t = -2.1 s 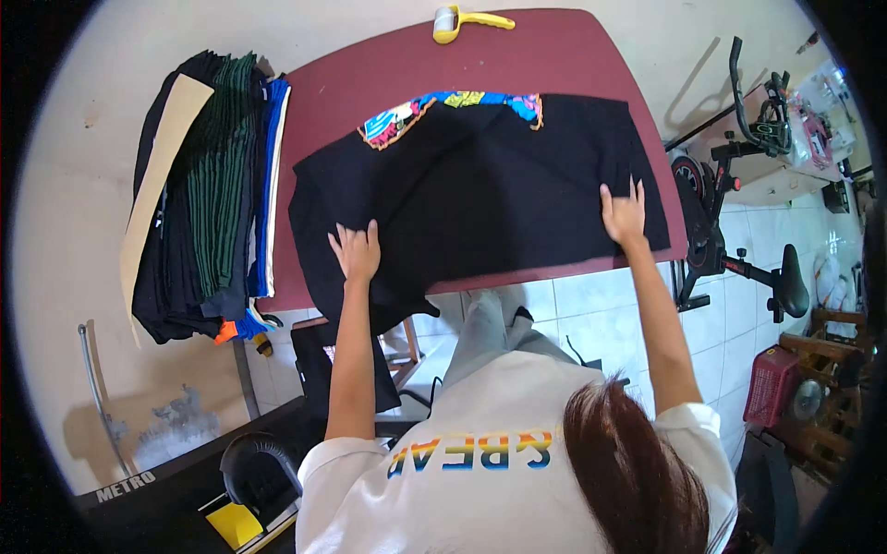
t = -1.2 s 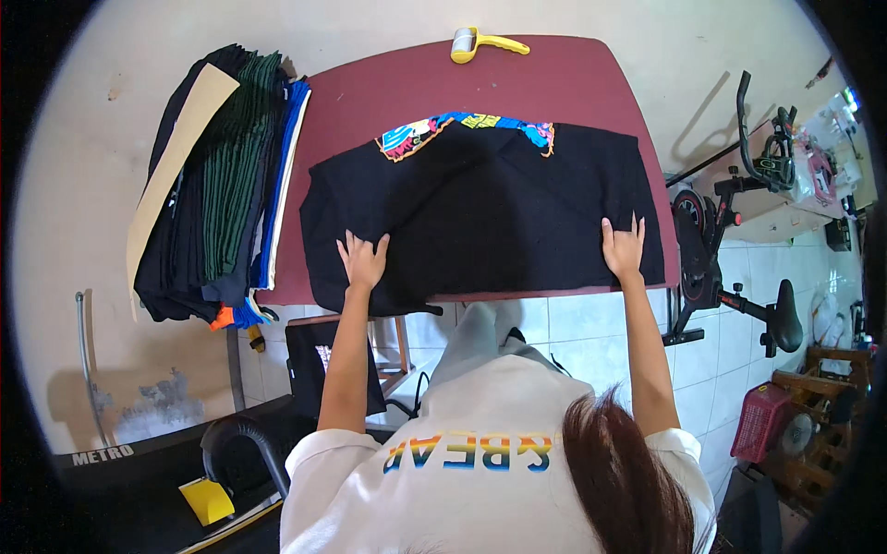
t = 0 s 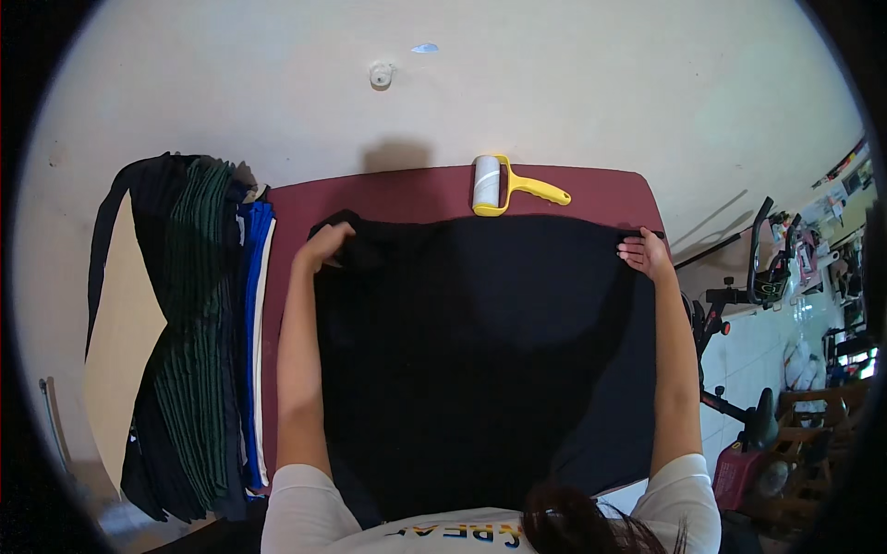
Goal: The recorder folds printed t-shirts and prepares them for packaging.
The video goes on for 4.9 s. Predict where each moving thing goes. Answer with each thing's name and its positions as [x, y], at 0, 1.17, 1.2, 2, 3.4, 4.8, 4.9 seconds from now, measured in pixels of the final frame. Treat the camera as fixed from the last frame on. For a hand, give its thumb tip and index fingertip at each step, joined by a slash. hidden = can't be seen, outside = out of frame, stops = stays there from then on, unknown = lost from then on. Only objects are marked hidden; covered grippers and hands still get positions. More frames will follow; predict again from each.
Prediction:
yellow lint roller: [506, 184] [506, 184] [506, 184] [506, 184] [652, 442] [626, 458] [623, 455]
left hand: [352, 215]/[349, 227] [339, 458]/[312, 442] [340, 459]/[313, 444] [471, 423]/[451, 394] [488, 472]/[456, 461] [307, 416]/[287, 398] [310, 409]/[290, 392]
right hand: [640, 225]/[623, 236] [650, 431]/[669, 410] [651, 434]/[671, 414] [577, 352]/[592, 322] [679, 439]/[676, 435] [648, 469]/[642, 444] [645, 469]/[641, 443]

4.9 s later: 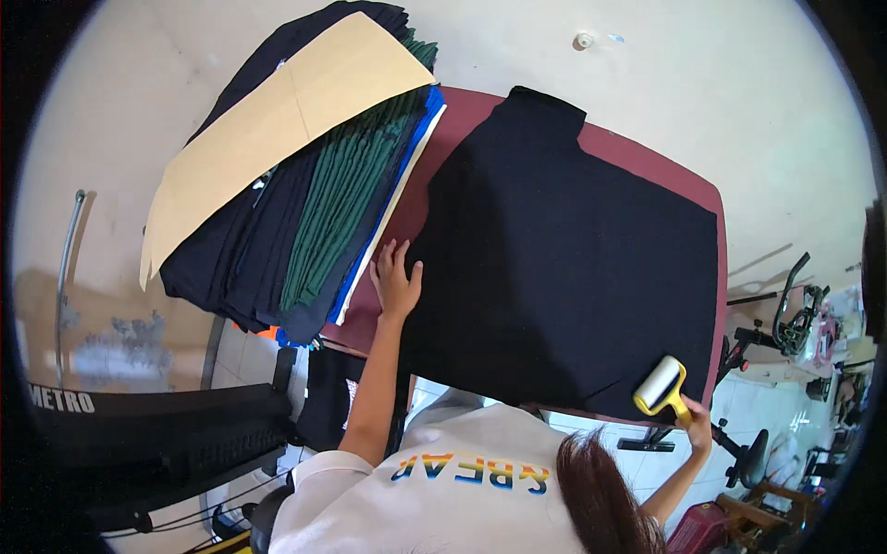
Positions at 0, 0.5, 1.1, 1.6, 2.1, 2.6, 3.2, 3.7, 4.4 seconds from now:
yellow lint roller: [667, 391] [469, 189] [670, 425] [525, 168] [609, 344] [610, 242] [634, 367] [660, 238] [696, 409]
left hand: [418, 264]/[406, 242] [416, 264]/[404, 245] [416, 263]/[405, 247] [433, 277]/[421, 252] [479, 327]/[475, 298] [476, 325]/[472, 297] [467, 317]/[455, 287] [488, 335]/[477, 303] [641, 427]/[643, 403]
right hand: [675, 421]/[677, 393] [497, 221]/[489, 190] [671, 458]/[676, 429] [538, 203]/[542, 173] [614, 388]/[620, 353] [605, 272]/[616, 252] [622, 409]/[638, 387] [649, 264]/[663, 249] [682, 440]/[696, 420]

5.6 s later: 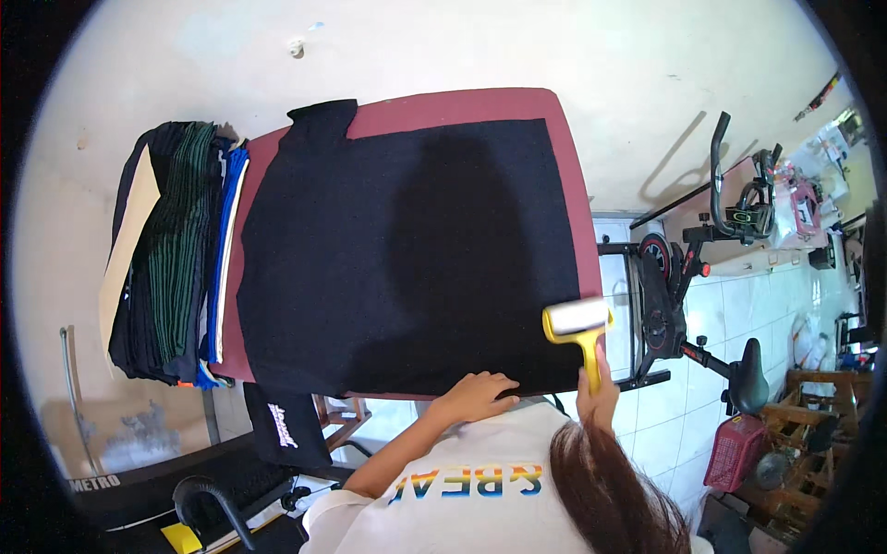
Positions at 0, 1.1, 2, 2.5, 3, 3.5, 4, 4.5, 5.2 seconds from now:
yellow lint roller: [582, 328] [596, 374] [450, 330] [447, 326] [270, 313] [462, 380] [406, 128] [410, 107] [407, 107]
left hand: [516, 401]/[516, 384] [545, 420]/[547, 397] [518, 418]/[514, 388] [458, 416]/[460, 402] [266, 354]/[274, 355] [290, 320]/[293, 313] [276, 369]/[255, 361] [300, 394]/[278, 401] [148, 303]/[168, 291]
right hand: [584, 364]/[599, 339] [611, 412]/[615, 385] [508, 338]/[486, 312] [513, 336]/[488, 310] [313, 323]/[296, 302] [501, 418]/[514, 385] [432, 160]/[438, 133] [446, 119]/[451, 105] [578, 279]/[593, 264]

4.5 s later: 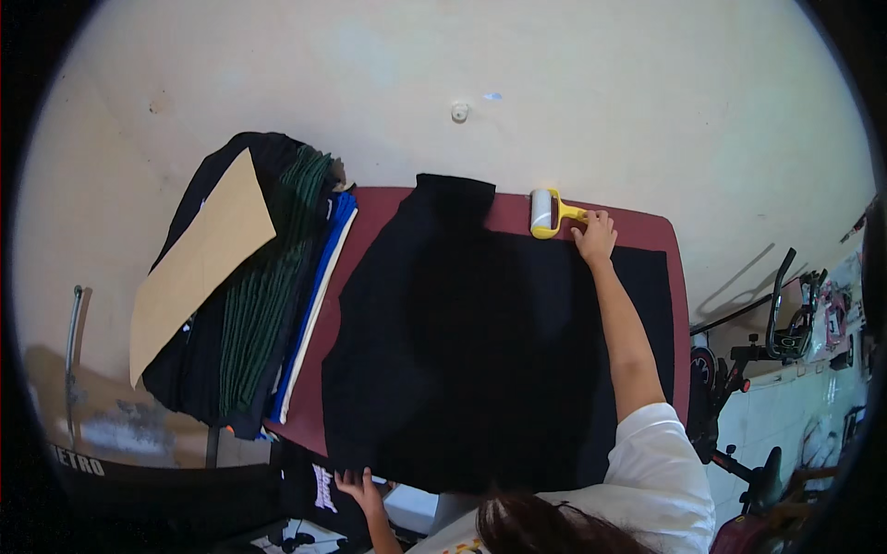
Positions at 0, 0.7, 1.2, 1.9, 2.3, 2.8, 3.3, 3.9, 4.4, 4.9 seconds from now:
cardboard folding template: [198, 256] [198, 256] [261, 318] [503, 402] [502, 421] [430, 399] [389, 357] [400, 351] stops
left hand: [365, 469]/[334, 468] [216, 344]/[239, 332] [309, 365]/[311, 353] [370, 428]/[374, 441] [364, 374]/[349, 371] [288, 301]/[280, 298] [278, 305]/[260, 298] [312, 362]/[312, 369] stops
right hand: [579, 231]/[587, 219] [663, 400]/[677, 388] [590, 419]/[575, 411] [621, 453]/[628, 432] [630, 462]/[639, 442] [584, 426]/[590, 404] [513, 373]/[522, 355] [510, 438]/[530, 419] [514, 425]/[531, 415] [516, 424]/[539, 413]

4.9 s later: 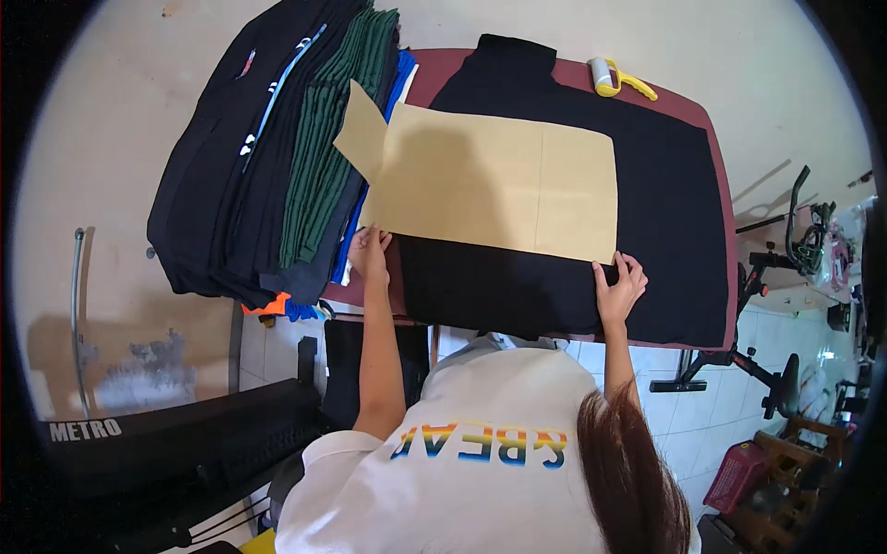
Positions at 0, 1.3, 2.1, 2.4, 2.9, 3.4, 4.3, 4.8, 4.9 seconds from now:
black t-shirt with colorful print: [638, 208] [633, 207] [654, 238] [693, 254] [663, 205] [647, 211] [644, 219] [531, 214] [523, 215]
cardboard folding template: [485, 180] [545, 172] stops
left hand: [374, 225]/[372, 227] [401, 334]/[403, 329] [419, 393]/[402, 390] [362, 362]/[376, 347] [420, 162]/[428, 165] [391, 262]/[376, 261] [400, 227]/[384, 237] [466, 154]/[459, 157] [469, 155]/[462, 155]
right hand: [598, 266]/[618, 255] [706, 321]/[716, 323] [713, 346]/[719, 360] [745, 336]/[739, 330] [732, 255]/[730, 266] [723, 285]/[725, 298] [723, 274]/[732, 282] [552, 182]/[559, 183] [549, 182]/[556, 184]

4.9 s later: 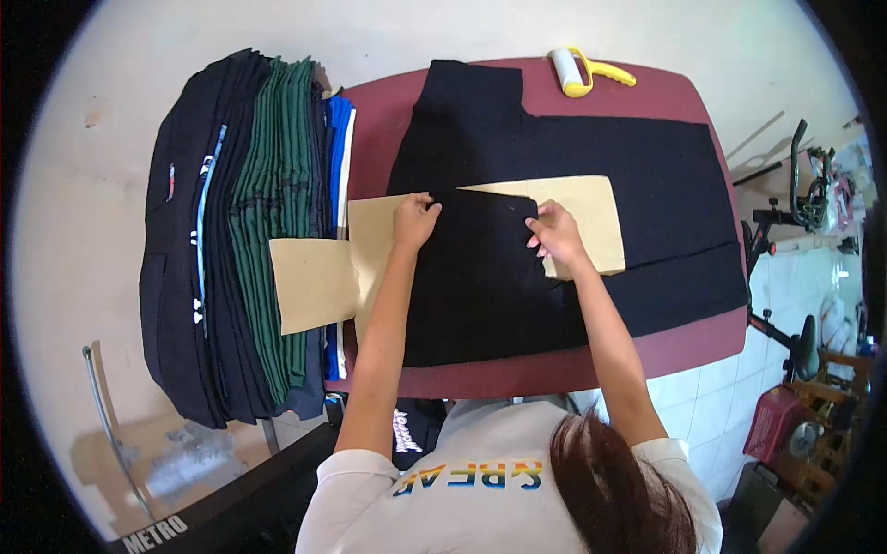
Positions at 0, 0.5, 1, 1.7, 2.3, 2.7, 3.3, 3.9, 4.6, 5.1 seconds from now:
black t-shirt with colorful print: [506, 270] [514, 271] [523, 286] [513, 297] [517, 296] [595, 293] [623, 238] [618, 228] stops
left hand: [436, 203]/[428, 202] [441, 197]/[429, 191] [418, 231]/[415, 227] [444, 305]/[438, 256] [438, 320]/[429, 266] [475, 294]/[462, 263] [585, 272]/[581, 263] [577, 262]/[573, 236] [602, 310]/[581, 280] [531, 271]/[519, 251]
right hand: [529, 220]/[537, 218] [535, 224]/[541, 227] [546, 231]/[547, 226] [534, 302]/[532, 270] [536, 305]/[531, 263] [488, 311]/[490, 280] [726, 249]/[729, 237] [696, 258]/[704, 235] [688, 278]/[695, 251] [693, 248]/[700, 228]

